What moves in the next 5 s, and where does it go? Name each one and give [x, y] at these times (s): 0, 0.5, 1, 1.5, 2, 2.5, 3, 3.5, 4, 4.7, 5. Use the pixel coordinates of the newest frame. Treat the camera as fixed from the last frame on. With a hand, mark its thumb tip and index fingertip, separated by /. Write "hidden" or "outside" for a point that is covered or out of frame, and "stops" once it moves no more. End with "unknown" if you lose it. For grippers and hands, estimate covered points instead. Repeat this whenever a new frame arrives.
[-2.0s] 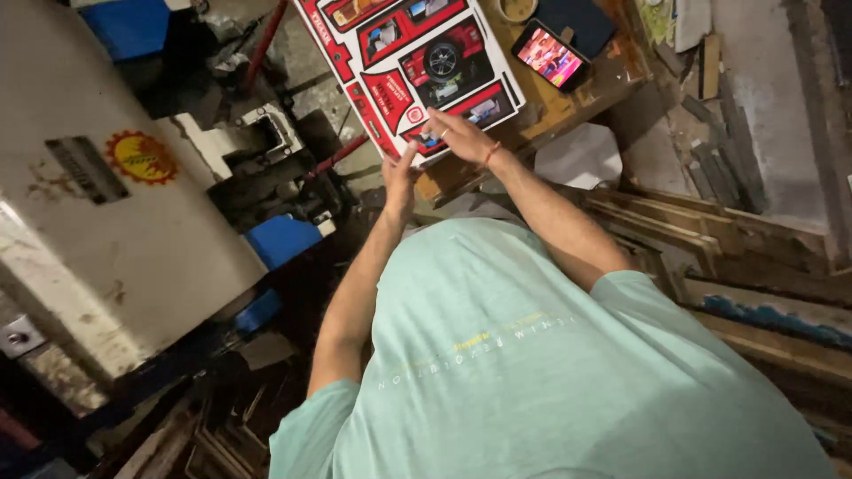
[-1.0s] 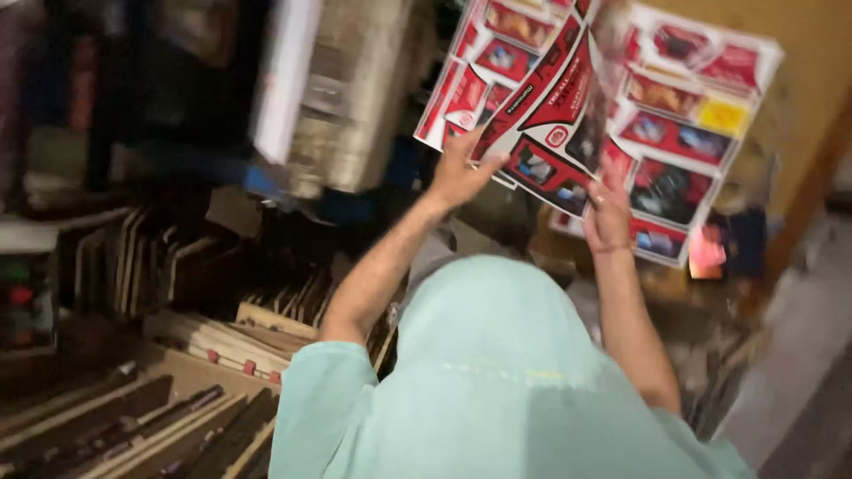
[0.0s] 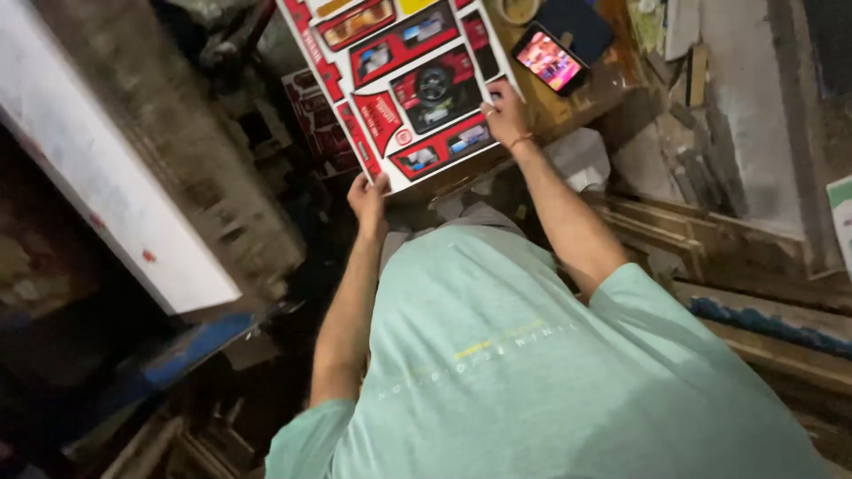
red car sticker sheet: [402, 64] [399, 58] [407, 57] [176, 176] [137, 172] [80, 177] hidden hidden hidden hidden hidden
red car sticker sheet: [461, 30] [461, 30] [461, 30] [461, 30] [461, 30] [461, 30] [458, 40] [419, 39] [341, 82] [144, 164] [72, 192]
left hand: [384, 174]/[381, 170] [368, 174]/[373, 175] [379, 168]/[376, 163] [191, 277]/[173, 268] [164, 253]/[161, 258] [152, 289]/[138, 291] [406, 183]/[398, 170] [412, 160]/[412, 157] [339, 183]/[330, 165] [182, 249]/[174, 254] [141, 296]/[125, 300]
right hand: [482, 105]/[488, 90] [474, 101]/[478, 87] [485, 102]/[483, 83] [321, 185]/[303, 159] [250, 170]/[234, 151] [369, 132]/[376, 123] [422, 165]/[437, 139] [562, 90]/[568, 67] [438, 121]/[432, 105] [228, 171]/[214, 161] [315, 138]/[319, 131]

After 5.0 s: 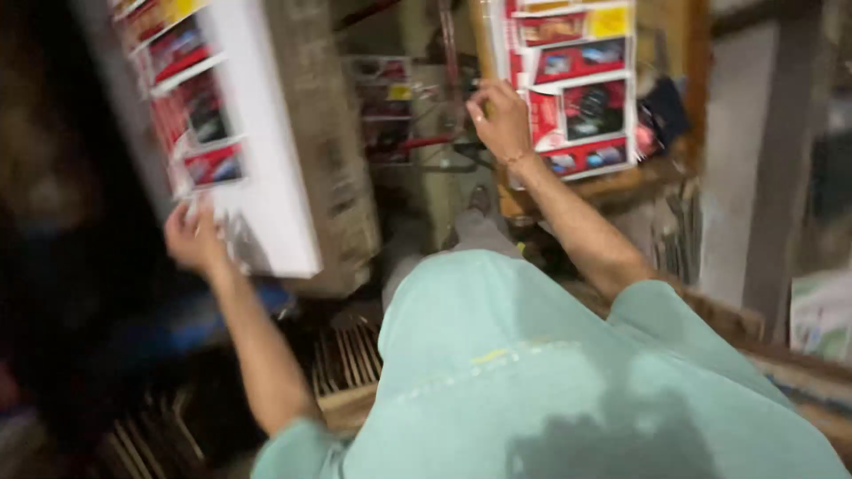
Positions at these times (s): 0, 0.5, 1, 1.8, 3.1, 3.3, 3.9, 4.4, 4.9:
red car sticker sheet: [579, 73] [585, 97] [569, 89] [306, 54] hidden hidden hidden hidden hidden
red car sticker sheet: hidden hidden hidden [575, 83] [607, 87] [594, 82] [392, 88] [230, 95] [182, 73]
left hand: [207, 205]/[187, 204] [470, 192]/[462, 181] [543, 166]/[529, 153] [279, 156]/[272, 158] [535, 204]/[533, 188] [556, 175]/[547, 163] [354, 185]/[344, 173] [218, 186]/[211, 191] [219, 217]/[200, 215]
right hand: [471, 104]/[476, 99] [520, 179]/[534, 168] [570, 169]/[579, 158] [387, 123]/[381, 97] [529, 174]/[539, 173] [556, 164]/[554, 157] [486, 164]/[467, 137] [333, 141]/[326, 119] [467, 128]/[471, 122]

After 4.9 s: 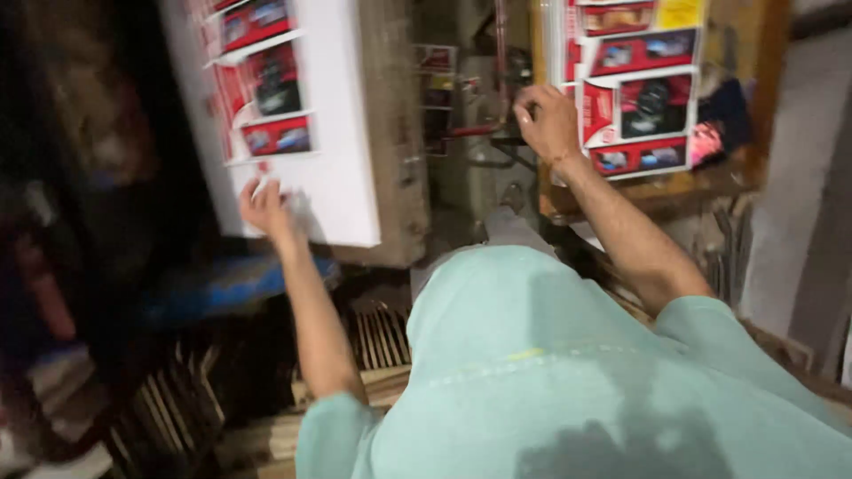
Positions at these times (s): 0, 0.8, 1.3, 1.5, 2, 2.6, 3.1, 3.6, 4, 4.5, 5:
red car sticker sheet: [636, 67] [642, 80] [548, 62] [422, 49] [320, 33] [196, 76] [196, 76] [196, 76] [196, 76] hidden hidden
red car sticker sheet: hidden hidden [618, 68] [618, 68] [618, 68] [618, 68] [645, 76] [628, 67] [378, 65] [283, 55] [242, 41]
left hand: [274, 182]/[256, 179] [596, 182]/[592, 170] [526, 156]/[519, 144] [372, 174]/[365, 169] [285, 131]/[277, 136] [302, 200]/[289, 195] [583, 197]/[581, 184] [609, 138]/[603, 130] [333, 177]/[322, 171] [271, 142]/[261, 145] [285, 190]/[266, 184]
right hand: [520, 111]/[523, 106] [594, 164]/[594, 162] [591, 153]/[573, 127] [506, 147]/[494, 113] [396, 98]/[391, 81] [553, 161]/[579, 153] [569, 164]/[576, 162] [629, 160]/[618, 136] [471, 149]/[464, 113] [383, 120]/[375, 92] [562, 150]/[572, 150]

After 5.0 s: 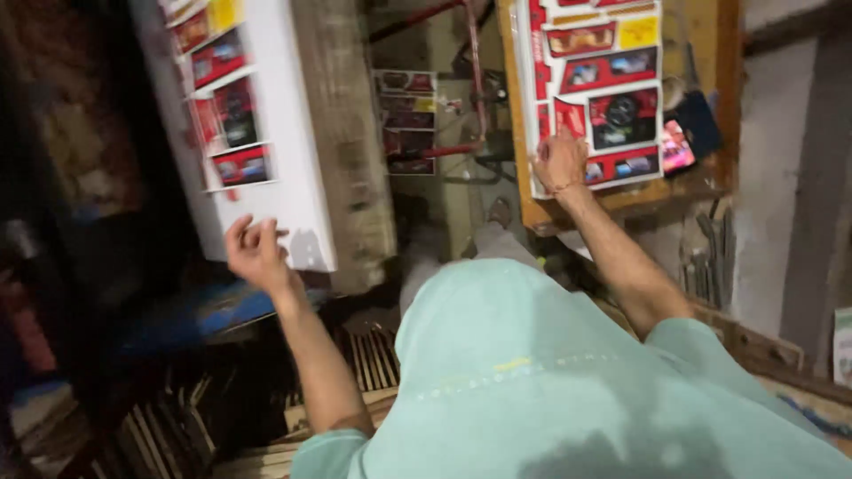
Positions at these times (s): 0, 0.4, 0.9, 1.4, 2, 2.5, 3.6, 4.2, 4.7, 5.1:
red car sticker sheet: [602, 82] [593, 82] [570, 73] [425, 85] [254, 97] [210, 76] hidden hidden hidden hidden
red car sticker sheet: hidden hidden hidden [576, 75] [576, 75] [576, 75] [543, 67] [272, 93] [256, 92] hidden
left hand: [269, 220]/[249, 216] [486, 185]/[478, 172] [549, 153]/[537, 145] [389, 179]/[374, 164] [253, 185]/[243, 194] [274, 214]/[254, 209] [551, 137]/[542, 125] [260, 190]/[251, 193] [243, 199]/[242, 203] [285, 225]/[273, 217]
right hand: [533, 158]/[543, 157] [543, 172]/[547, 171] [594, 151]/[603, 139] [504, 154]/[490, 125] [354, 137]/[342, 113] [534, 142]/[547, 135] [583, 143]/[569, 125] [358, 143]/[353, 121] [351, 133]/[338, 121] [542, 174]/[562, 168]

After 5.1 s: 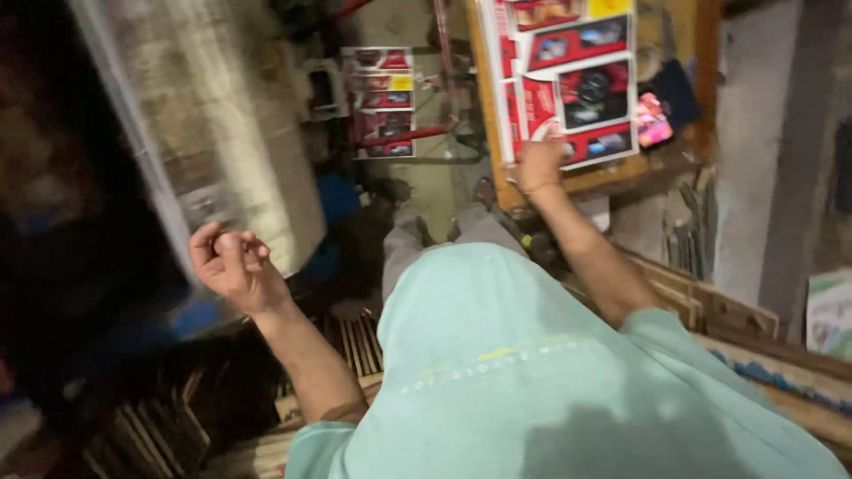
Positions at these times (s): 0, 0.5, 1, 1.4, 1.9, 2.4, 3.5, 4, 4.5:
red car sticker sheet: [572, 60] [549, 62] [508, 65] [280, 84] [229, 77] [122, 129] [122, 129] [122, 129] hidden
red car sticker sheet: hidden hidden [554, 53] [554, 53] [554, 53] [554, 53] [489, 74] [225, 90] [240, 81]
left hand: [230, 230]/[218, 222] [538, 181]/[533, 165] [514, 137]/[507, 122] [243, 203]/[235, 201] [219, 173]/[208, 176] [209, 247]/[193, 242] [504, 159]/[498, 145] [212, 213]/[205, 214] [217, 180]/[215, 187]
right hand: [505, 168]/[524, 162] [515, 149]/[522, 147] [557, 141]/[544, 120] [385, 149]/[374, 115] [328, 118]/[309, 95] [500, 141]/[518, 141] [548, 157]/[536, 136] [318, 151]/[313, 123] [310, 134]/[298, 120]

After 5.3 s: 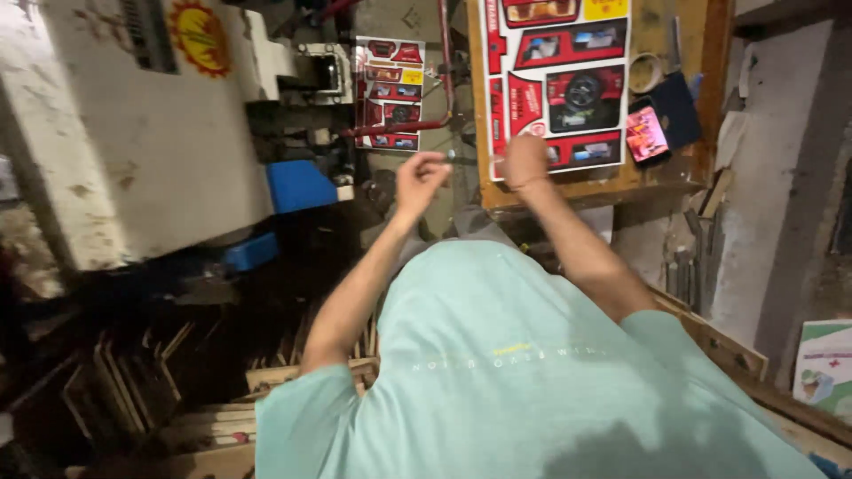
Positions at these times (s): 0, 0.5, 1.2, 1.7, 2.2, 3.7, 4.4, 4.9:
red car sticker sheet: [562, 64] [517, 61] [263, 67] [261, 53] hidden hidden hidden hidden
red car sticker sheet: hidden hidden [468, 102] [468, 102] [584, 89] [219, 66] [168, 48] hidden
left hand: [447, 169]/[442, 158] [503, 172]/[498, 159] [230, 167]/[224, 164] [229, 157]/[224, 161] [288, 180]/[282, 174] [216, 159]/[209, 160] [194, 186]/[174, 184] [441, 172]/[440, 160]
right hand: [493, 159]/[513, 158] [487, 155]/[498, 150] [331, 137]/[327, 109] [328, 110]/[315, 90] [504, 183]/[524, 170] [328, 127]/[323, 106] [466, 137]/[471, 132] [508, 178]/[516, 180]

